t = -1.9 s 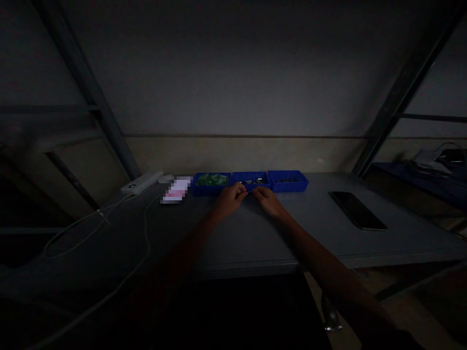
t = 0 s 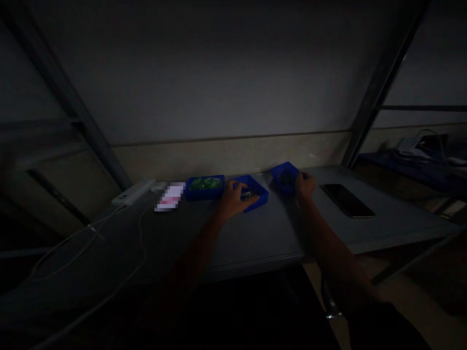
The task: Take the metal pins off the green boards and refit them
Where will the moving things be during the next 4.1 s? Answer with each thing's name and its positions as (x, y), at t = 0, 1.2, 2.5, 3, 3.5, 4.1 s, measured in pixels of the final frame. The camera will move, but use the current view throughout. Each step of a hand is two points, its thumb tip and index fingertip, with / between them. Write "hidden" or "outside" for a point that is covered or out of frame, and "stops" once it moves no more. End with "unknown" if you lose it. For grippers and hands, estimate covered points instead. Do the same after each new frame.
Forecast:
blue plastic bin: (287, 178) (281, 175) (277, 174) (276, 169) (260, 168) (274, 180)
blue plastic bin: (250, 193) (244, 185) (244, 184) (244, 185) (238, 187) (237, 187)
bunch of thin metal pins: (287, 179) hidden (265, 191) (266, 194) stops
bunch of thick metal pins: (248, 193) (245, 185) (246, 184) (245, 185) (237, 186) (237, 186)
left hand: (255, 199)/(247, 188) (242, 196)/(240, 191) (242, 196)/(240, 191) (242, 196)/(237, 191) (240, 198)/(232, 195) (238, 197)/(232, 194)
right hand: (299, 173)/(298, 173) (280, 180)/(297, 171) (282, 180)/(291, 170) (282, 173)/(289, 164) (263, 165)/(259, 158) (284, 181)/(279, 170)

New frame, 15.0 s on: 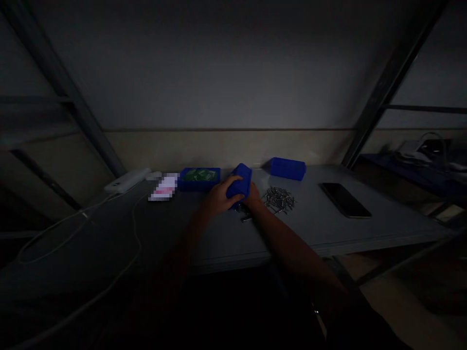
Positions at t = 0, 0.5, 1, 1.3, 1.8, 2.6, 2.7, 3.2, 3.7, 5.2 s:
blue plastic bin: (239, 183) (227, 173) (244, 161) (246, 165) stops
blue plastic bin: (199, 179) (199, 179) (199, 179) (199, 179) (199, 179) (199, 179) (199, 179) (203, 177) (200, 182) (243, 169)
bunch of thick metal pins: (242, 209) (241, 200) (241, 200) (242, 199) (241, 200) (242, 206) (245, 204) (240, 204) stops
left hand: (244, 196)/(242, 179) (226, 174)/(219, 160) (238, 169)/(235, 165) (247, 212)/(251, 200) (224, 218)/(231, 213) (262, 189)/(257, 181) (265, 199)/(262, 189) (209, 168)/(208, 161) (193, 189)/(191, 170) (252, 182)/(250, 149)
right hand: (236, 189)/(239, 182) (239, 178)/(245, 175) (261, 163)/(260, 165) (262, 164)/(262, 166) (274, 166)/(280, 165) (269, 170)/(275, 161) (262, 173)/(265, 159) (260, 175)/(260, 169) (258, 179)/(258, 165) (250, 167)/(236, 172)

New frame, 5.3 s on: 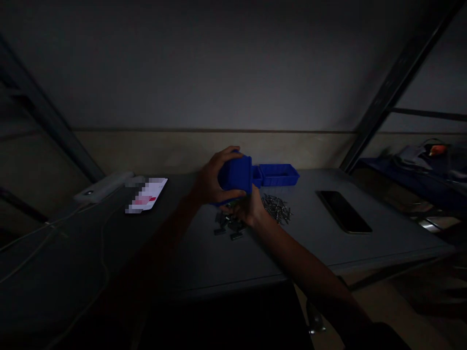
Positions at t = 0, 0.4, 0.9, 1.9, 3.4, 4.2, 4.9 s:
blue plastic bin: (235, 179) (229, 170) (229, 171) (191, 181) hidden (194, 178) (187, 183)
bunch of green plastic pieces: hidden (242, 193) (241, 197) (257, 197) (234, 214) (236, 219) (236, 219)
left hand: (244, 193)/(242, 153) (240, 174)/(234, 138) (241, 172)/(235, 138) (195, 174)/(192, 158) unknown
right hand: (245, 174)/(228, 179) (252, 169)/(236, 177) (247, 172)/(249, 171) (262, 178)/(267, 167) (250, 188)/(249, 182) (256, 174)/(267, 165) (254, 183)/(252, 175)

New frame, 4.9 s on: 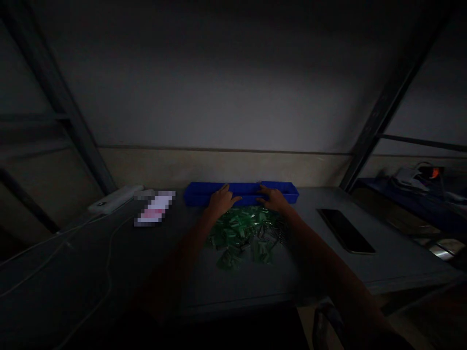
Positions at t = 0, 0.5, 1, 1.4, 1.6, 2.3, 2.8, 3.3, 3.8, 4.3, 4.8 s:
blue plastic bin: (203, 193) (203, 193) (203, 193) (195, 202) stops
left hand: (241, 197)/(232, 198) (237, 200)/(230, 195) (237, 205)/(229, 199) (230, 206)/(220, 192) (221, 204)/(221, 192) (227, 203)/(225, 190) (227, 198)/(227, 189) (225, 198)/(226, 188) (225, 205)/(227, 195) (225, 209)/(227, 196) (223, 207)/(224, 192)

